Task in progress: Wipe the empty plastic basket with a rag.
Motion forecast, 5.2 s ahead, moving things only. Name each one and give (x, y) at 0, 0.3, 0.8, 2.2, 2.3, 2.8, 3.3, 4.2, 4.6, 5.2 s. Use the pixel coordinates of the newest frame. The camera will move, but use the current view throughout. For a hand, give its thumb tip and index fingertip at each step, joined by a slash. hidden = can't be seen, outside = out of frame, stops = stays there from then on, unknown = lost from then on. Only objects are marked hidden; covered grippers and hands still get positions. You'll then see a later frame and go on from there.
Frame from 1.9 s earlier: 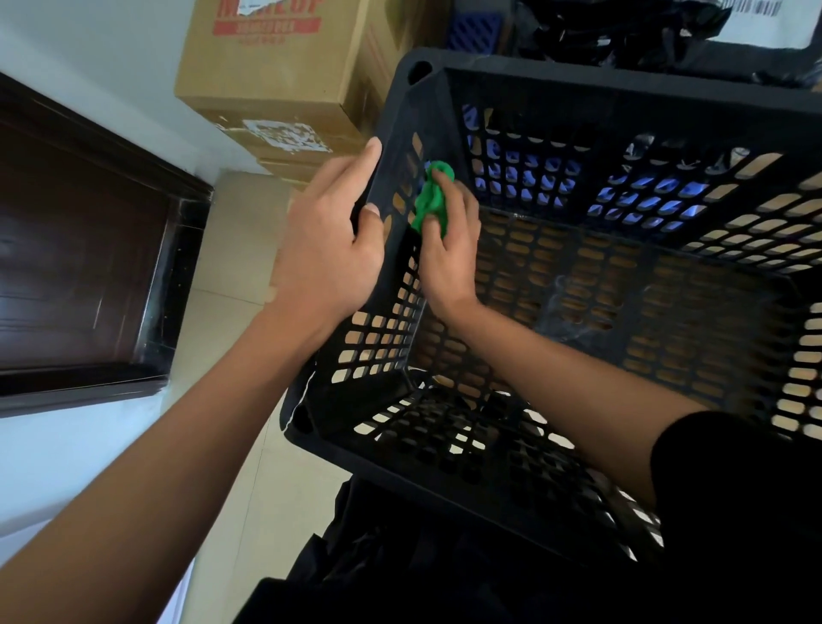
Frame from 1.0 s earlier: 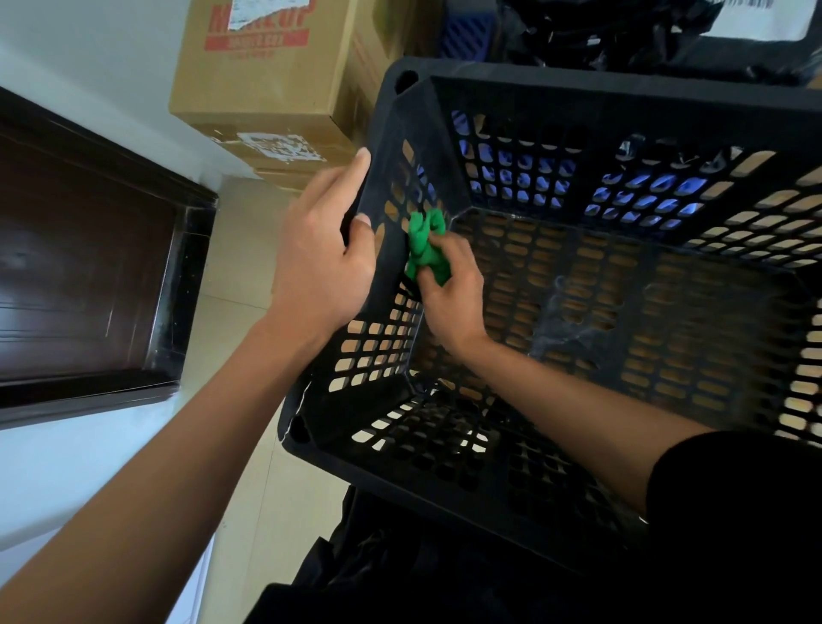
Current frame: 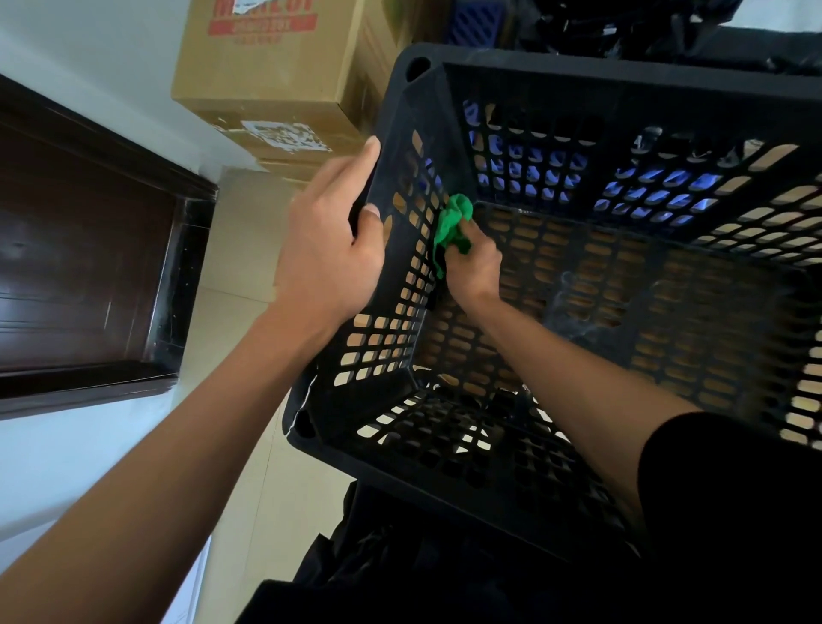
green rag with black trim: (452, 226) (427, 318) (458, 219) (364, 354) (369, 360) (436, 323) (522, 248) (475, 230) (480, 230) (498, 230)
left hand: (363, 201)/(362, 136) (362, 204)/(361, 139) (363, 204)/(361, 136) (327, 277)/(336, 223) (328, 279)/(336, 224) (326, 279)/(336, 226) (490, 350)/(483, 337) (471, 365)/(489, 311) stops
right hand: (462, 253)/(452, 224) (444, 328)/(427, 312) (475, 230)/(479, 199) (373, 351)/(384, 371) (387, 356)/(384, 372) (460, 324)/(439, 297) (535, 253)/(541, 223) (464, 262)/(464, 229) (464, 253)/(469, 210) (496, 262)/(502, 217)

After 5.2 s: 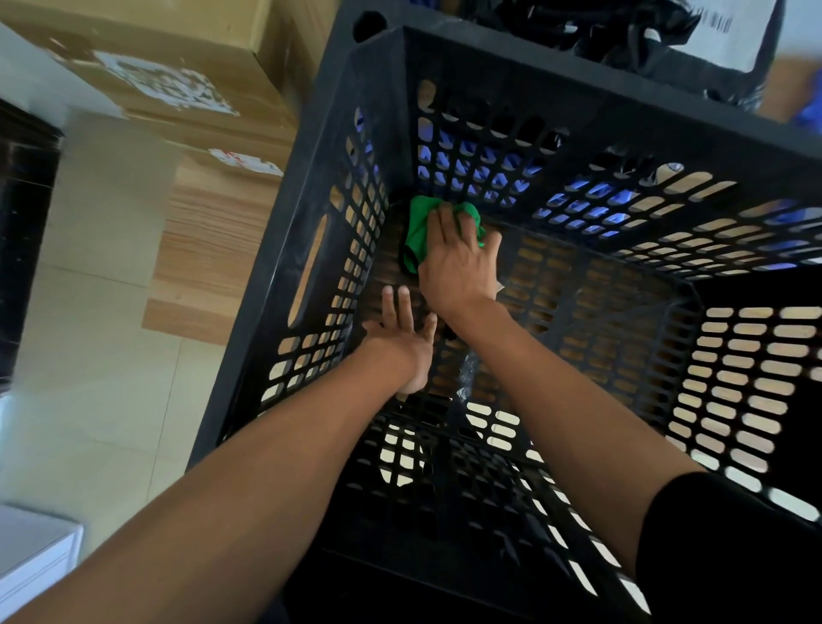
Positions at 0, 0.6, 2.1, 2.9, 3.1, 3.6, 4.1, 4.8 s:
green rag with black trim: (437, 228) (479, 229) (557, 265) (624, 284) (673, 301) (610, 285) (466, 349) (482, 328)
left hand: (403, 370)/(425, 311) (407, 367)/(424, 307) (412, 364)/(427, 305) (411, 365)/(427, 308) (411, 364)/(427, 307) (410, 364)/(429, 308) (412, 366)/(430, 310) (391, 349)/(426, 309)
right hand: (434, 262)/(440, 214) (481, 258)/(467, 216) (559, 293)/(564, 260) (627, 323)/(634, 280) (673, 332)/(687, 303) (603, 305)/(607, 278) (480, 377)/(464, 348) (501, 352)/(486, 322)

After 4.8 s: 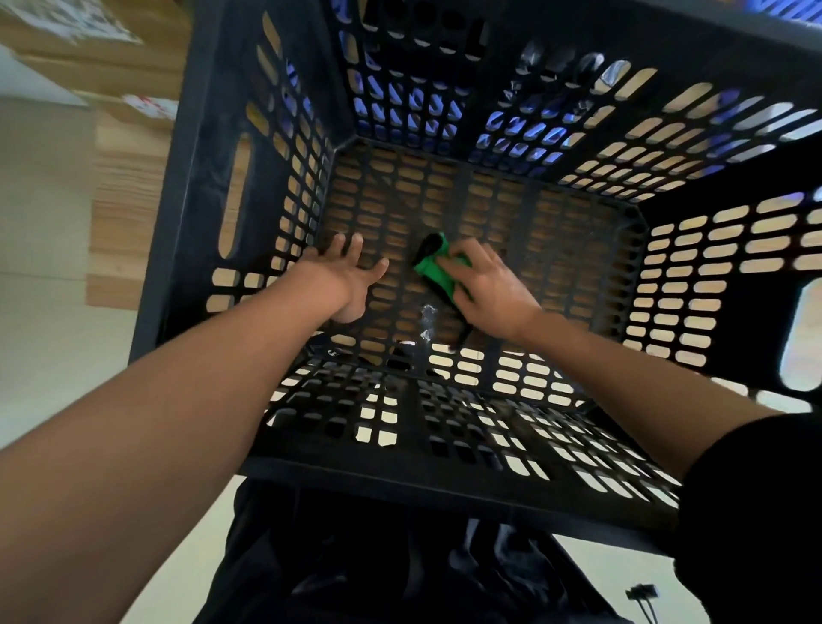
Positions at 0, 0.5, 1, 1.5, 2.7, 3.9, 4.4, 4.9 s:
green rag with black trim: (439, 266) (454, 272) (392, 333) (416, 311) (445, 179) (414, 197) (393, 193) (365, 255)
left hand: (351, 297)/(383, 255) (342, 304)/(384, 258) (345, 311)/(386, 256) (341, 302)/(386, 255) (330, 305)/(386, 255) (326, 345)/(380, 315) (334, 344)/(377, 316) (334, 350)/(377, 317)
right hand: (459, 287)/(443, 260) (470, 303)/(450, 266) (401, 368)/(377, 353) (441, 350)/(411, 341) (468, 201)/(457, 167) (439, 231)/(417, 197) (438, 227)/(406, 189) (403, 280)/(366, 270)

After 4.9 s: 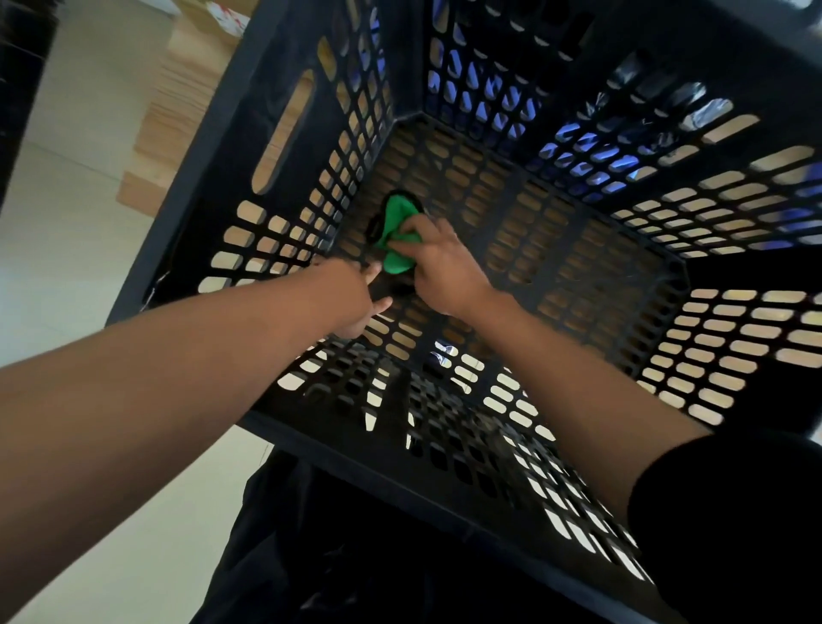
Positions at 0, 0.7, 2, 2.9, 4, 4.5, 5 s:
green rag with black trim: (398, 232) (375, 215) (609, 248) (662, 275) (637, 267) (541, 338) (623, 304)
left hand: (340, 315)/(391, 296) (341, 323)/(390, 296) (423, 273)/(447, 240) (426, 278)/(450, 241) (444, 281)/(447, 240) stops
right hand: (428, 267)/(394, 246) (401, 249)/(364, 232) (600, 299)/(589, 262) (645, 327)/(643, 280) (609, 312)/(631, 277) (544, 378)/(529, 349) (613, 357)/(626, 308)

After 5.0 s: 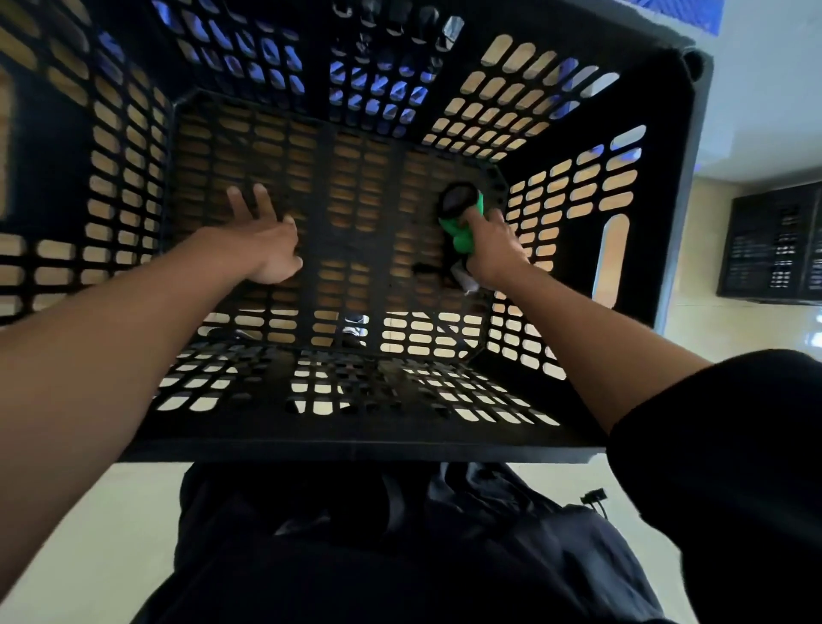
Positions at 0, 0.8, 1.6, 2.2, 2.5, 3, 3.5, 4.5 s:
green rag with black trim: (461, 219) (419, 343) (448, 350) (301, 292) (375, 263) (292, 324) (205, 302) (329, 183)
left hand: (295, 258)/(289, 217) (285, 258)/(288, 215) (276, 264)/(287, 214) (233, 252)/(291, 213) (234, 250)/(290, 215) (220, 250)/(292, 215) (209, 228)/(279, 211) (260, 234)/(278, 212)
right hand: (469, 267)/(465, 221) (432, 334)/(419, 328) (454, 347)/(431, 337) (338, 327)/(296, 294) (417, 287)/(379, 262) (326, 343)/(299, 324) (234, 330)/(184, 323) (344, 196)/(335, 198)

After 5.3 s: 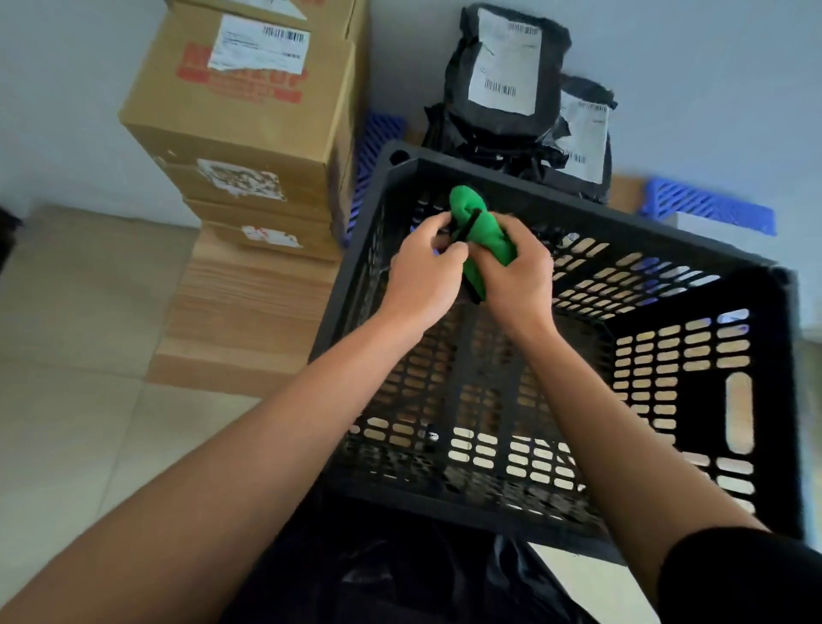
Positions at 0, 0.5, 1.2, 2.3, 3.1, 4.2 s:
green rag with black trim: (477, 234) (494, 230) (454, 204) (424, 242) (450, 211) (463, 230)
left hand: (460, 245)/(453, 212) (487, 229)/(463, 210) (461, 192)/(420, 194) (418, 243)/(412, 240) (438, 217)/(428, 201) (465, 229)/(442, 224)
right hand: (475, 242)/(478, 221) (514, 240)/(489, 184) (518, 170)/(521, 200) (522, 166)/(534, 192) (520, 164)/(537, 191) (523, 166)/(527, 192)

